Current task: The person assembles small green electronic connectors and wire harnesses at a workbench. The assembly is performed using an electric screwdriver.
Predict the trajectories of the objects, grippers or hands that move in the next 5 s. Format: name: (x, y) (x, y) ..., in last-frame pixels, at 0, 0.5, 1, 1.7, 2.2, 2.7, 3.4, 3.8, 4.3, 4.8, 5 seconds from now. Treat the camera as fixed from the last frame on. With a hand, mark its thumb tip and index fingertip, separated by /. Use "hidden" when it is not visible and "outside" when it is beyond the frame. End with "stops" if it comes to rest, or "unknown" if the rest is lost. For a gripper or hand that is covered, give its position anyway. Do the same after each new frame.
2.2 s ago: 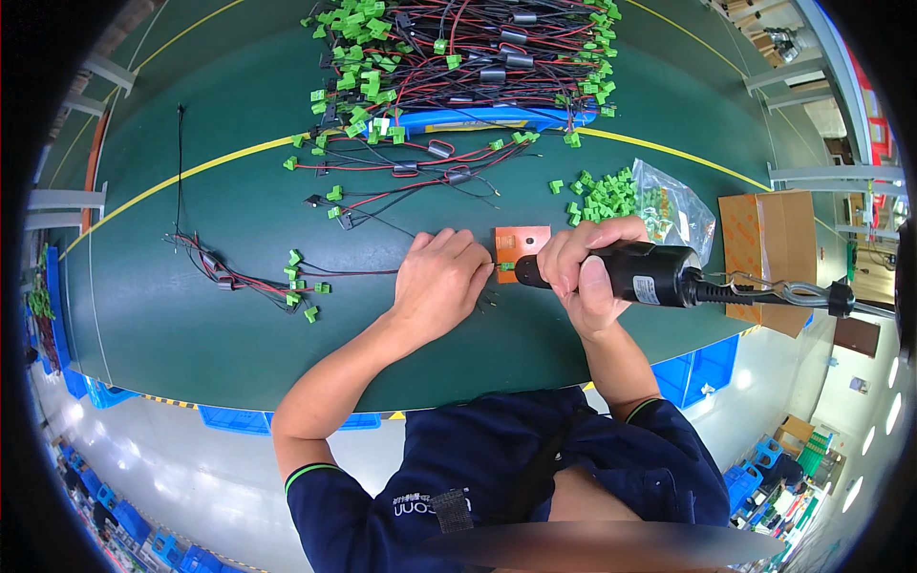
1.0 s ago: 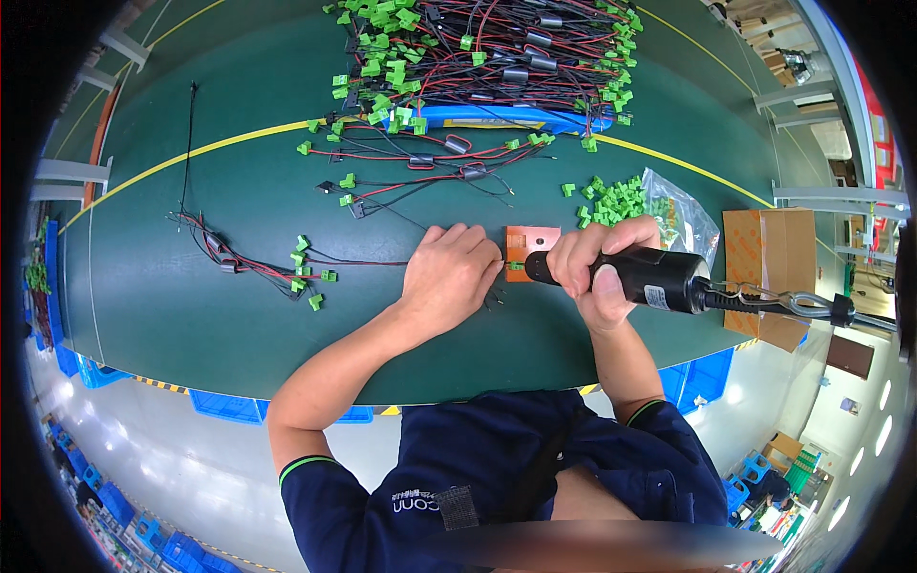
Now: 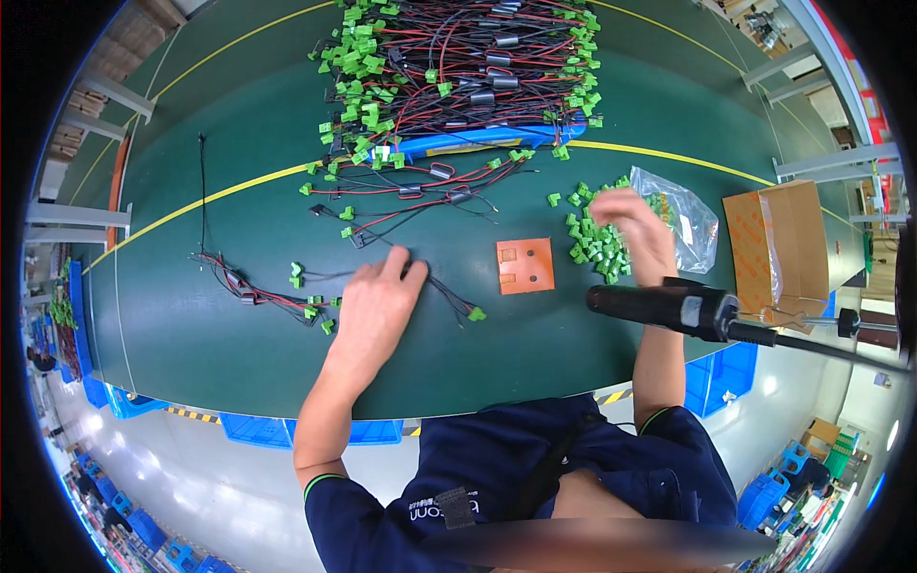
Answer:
red and black wire harness: (394, 266) (423, 208) stops
red and black wire harness: (235, 278) (235, 278) (235, 278) (200, 260) (173, 287) (204, 292) (246, 297) stops
red and black wire harness: (248, 297) (248, 297) (248, 297) (198, 307) (159, 341) (251, 357) (267, 330) (274, 317) (258, 332) (254, 340) (259, 342)
left hand: (413, 290)/(422, 267) (365, 293)/(363, 273) (203, 260)/(203, 264) (106, 306)/(118, 288) (57, 324)/(74, 312) (210, 292)/(218, 298) (143, 260)/(164, 259) (182, 249)/(177, 248) (282, 325)/(278, 330) (279, 321)/(273, 316) (288, 320)/(283, 315)
right hand: (617, 250)/(598, 216) (565, 210)/(565, 194) (568, 204)/(571, 187) (577, 206)/(581, 193) (576, 204)/(580, 191) (585, 206)/(580, 186) (626, 384)/(607, 394) (341, 274)/(339, 258) (344, 267)/(350, 256) (332, 321)/(332, 307) (300, 341)/(304, 333)

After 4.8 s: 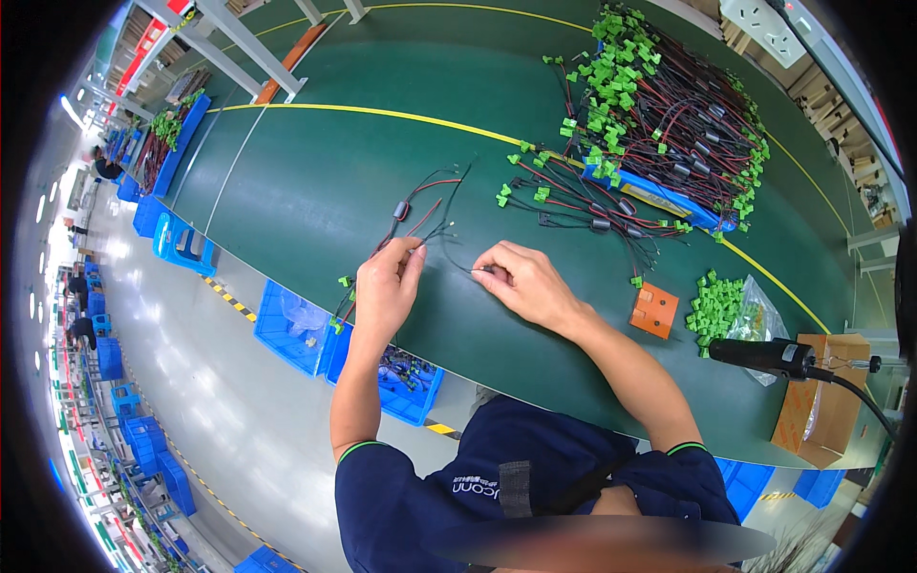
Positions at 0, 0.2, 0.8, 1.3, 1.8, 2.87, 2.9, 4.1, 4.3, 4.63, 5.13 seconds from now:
red and black wire harness: (401, 211) (401, 211) (401, 211) (417, 216) (499, 289) (544, 282) (546, 282) (556, 284) stops
red and black wire harness: (398, 252) (402, 257) (416, 269) (446, 286) (496, 303) (553, 285) (554, 286) (576, 280) stops
small green connector: hidden hidden hidden hidden hidden (652, 291) (651, 293) (636, 310) (633, 310) (628, 313) (625, 317)
left hand: (423, 252)/(417, 246) (435, 255)/(430, 250) (396, 276)/(398, 261) (413, 230)/(407, 209) (480, 314)/(504, 288) (564, 330)/(570, 326) (567, 327)/(574, 323) (609, 315)/(603, 313) stops
right hand: (475, 277)/(480, 266) (435, 279)/(436, 276) (477, 265)/(459, 278) (503, 295)/(483, 297) (548, 336)/(528, 329) (644, 301)/(649, 283) (643, 302)/(649, 284) (631, 317)/(638, 295) (627, 320)/(635, 299) (620, 326)/(630, 306) (620, 329)/(628, 314)

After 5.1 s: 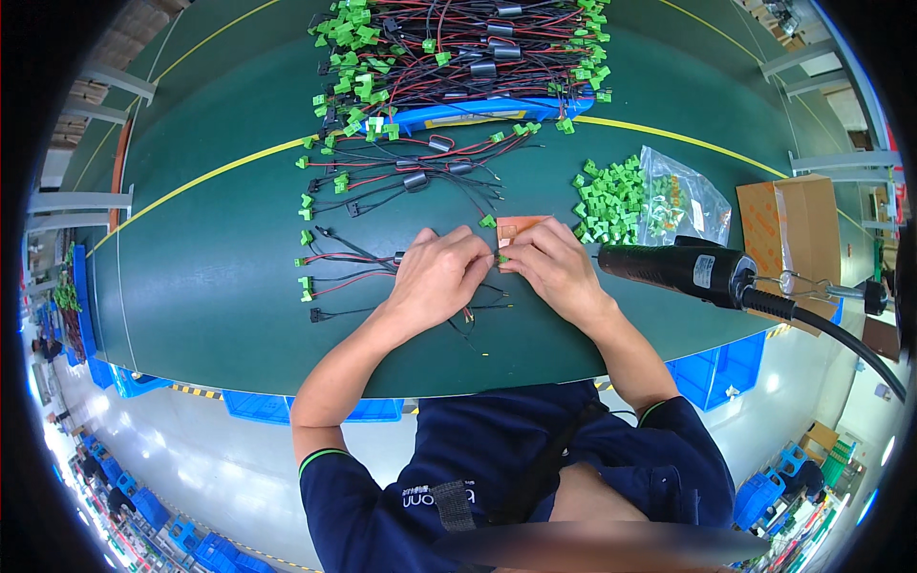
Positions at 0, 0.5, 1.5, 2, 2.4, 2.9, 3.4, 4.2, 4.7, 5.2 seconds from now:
black electric screwdriver: (681, 268) (681, 268) (601, 258) (607, 259) (601, 252) (619, 274) (655, 338) stops
red and black wire harness: (401, 259) (406, 252) (402, 250) (401, 249) (401, 253) (403, 258) (388, 241) (384, 251) (375, 242) (378, 239)
red and black wire harness: (397, 271) (397, 271) (397, 271) (397, 271) (397, 271) (397, 271) (397, 271) (384, 270) stops
small green connector: (503, 259) (506, 256) (506, 256) (506, 256) (506, 256) (506, 256) (483, 196) (480, 213) stops
left hand: (487, 263)/(479, 264) (492, 258)/(482, 261) (495, 254)/(488, 257) (495, 254)/(488, 257) (495, 257)/(487, 258) (482, 262)/(476, 260) (430, 206)/(438, 193) (450, 244)/(454, 231) (444, 234)/(448, 227) (448, 229)/(450, 223)
right hand: (508, 269)/(507, 253) (615, 304)/(688, 274) (556, 250)/(578, 223) (550, 251)/(574, 227) (540, 243)/(570, 217) (600, 280)/(566, 245) (574, 197)/(576, 182) (543, 204)/(538, 182) (545, 191)/(544, 180) (486, 259)/(490, 234)

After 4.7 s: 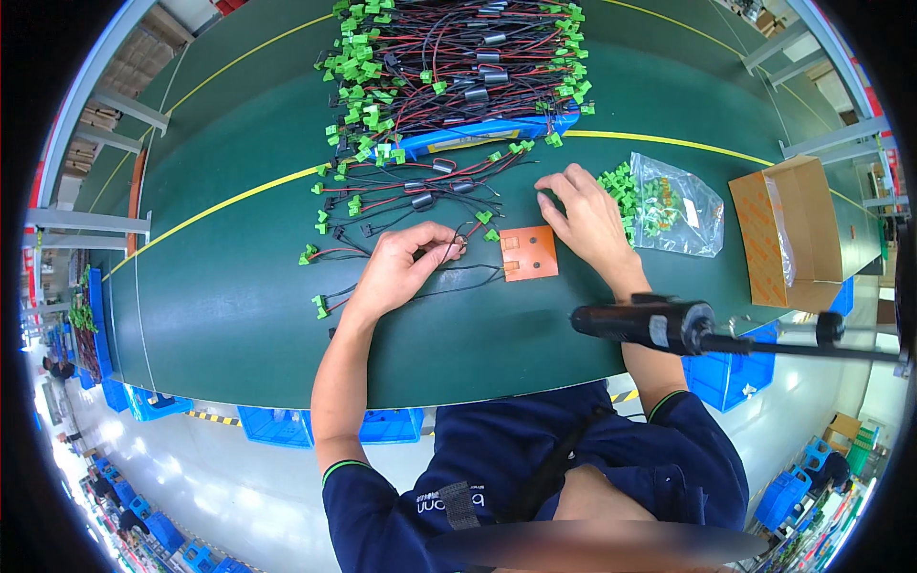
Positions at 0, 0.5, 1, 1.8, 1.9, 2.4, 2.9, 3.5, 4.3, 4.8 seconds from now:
red and black wire harness: (387, 255) (390, 253) (396, 251) (414, 257) stops
red and black wire harness: (390, 279) (393, 278) (394, 278) (412, 279) stops
small green connector: hidden hidden hidden (521, 254) (520, 257) (520, 266) (520, 274) (517, 266) (509, 268) (509, 272)
left hand: (451, 248)/(454, 241) (454, 243)/(456, 238) (465, 250)/(467, 243) (479, 288)/(478, 280) (478, 296)/(476, 286) (483, 287)/(477, 279) (482, 276)/(479, 271) (486, 282)/(484, 274) (488, 279)/(487, 273) (493, 283)/(488, 279)
right hand: (542, 201)/(540, 191) (490, 267)/(493, 245) (504, 292)/(494, 275) (520, 264)/(516, 243) (518, 269)/(514, 249) (504, 283)/(509, 272) (510, 287)/(514, 273) (510, 283)/(510, 261) (514, 277)/(511, 262) (518, 279)/(516, 268)

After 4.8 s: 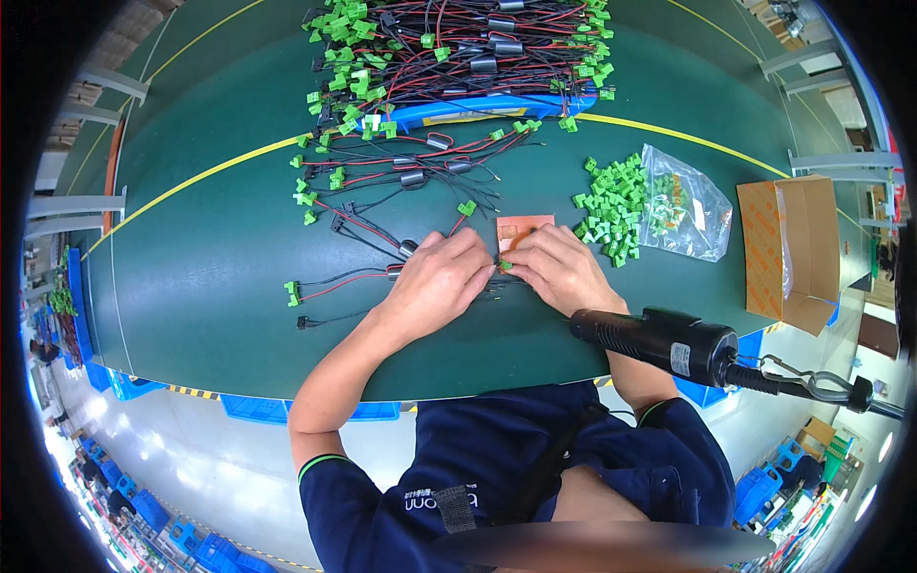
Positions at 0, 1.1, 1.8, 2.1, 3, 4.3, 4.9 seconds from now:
black electric screwdriver: (656, 341) (640, 273) (610, 264) (614, 266) (608, 250) (687, 245) (687, 245)
small green connector: (506, 265) (509, 255) (509, 255) (509, 255) (509, 255) (496, 252) (494, 245)
left hand: (486, 274)/(481, 269) (491, 260)/(487, 255) (495, 257)/(489, 255) (496, 257)/(490, 255) (491, 258)/(489, 251) (400, 271)/(398, 247) (403, 253)/(411, 236)
right hand: (513, 271)/(512, 259) (583, 262)/(620, 229) (554, 256)/(580, 234) (552, 259)/(584, 233) (556, 236)/(581, 215) (503, 262)/(502, 246) (500, 256)/(500, 233)

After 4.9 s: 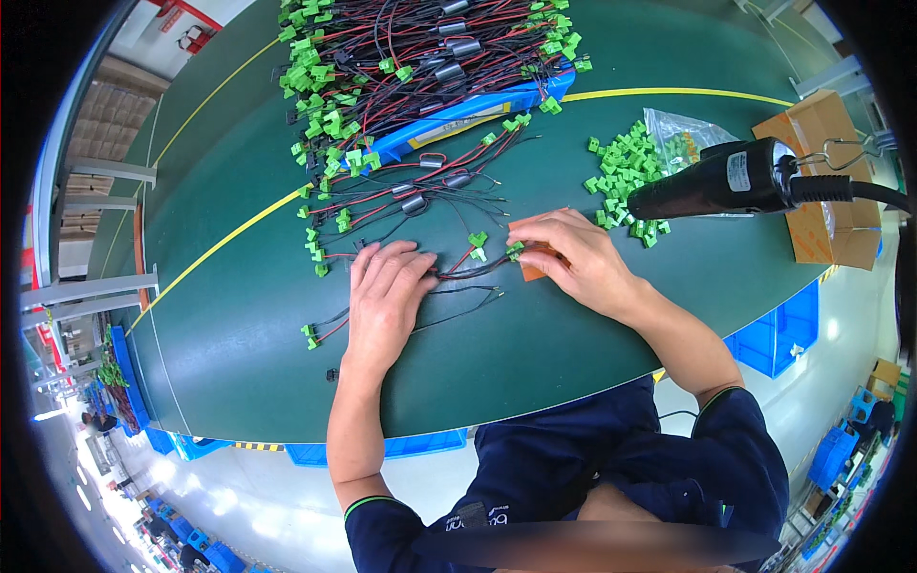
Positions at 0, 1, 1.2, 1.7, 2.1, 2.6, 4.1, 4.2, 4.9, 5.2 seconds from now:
red and black wire harness: (418, 269) (423, 278) (422, 278) (381, 304) (388, 295) (388, 293) (385, 279) stops
red and black wire harness: (408, 285) (409, 291) (409, 292) (405, 296) (405, 298) (401, 298) (391, 306) stops
small green connector: (477, 239) (477, 239) (477, 239) (477, 239) (482, 244) (484, 248) (486, 271) stops
small green connector: (516, 249) (507, 232) (456, 200) (436, 254) (468, 280) (476, 279) (447, 220) (448, 218) (455, 210) (448, 208)
left hand: (427, 277)/(429, 259) (435, 289)/(430, 273) (429, 284)/(425, 271) (407, 288)/(370, 302) (433, 308)/(394, 303) (437, 310)/(400, 293) (411, 275)/(407, 257) stops
right hand: (524, 260)/(517, 236) (527, 254)/(520, 236) (527, 261)/(524, 244) (512, 253)/(505, 233) (503, 245)/(485, 228) (512, 260)/(500, 258) (506, 278)/(495, 259) stops

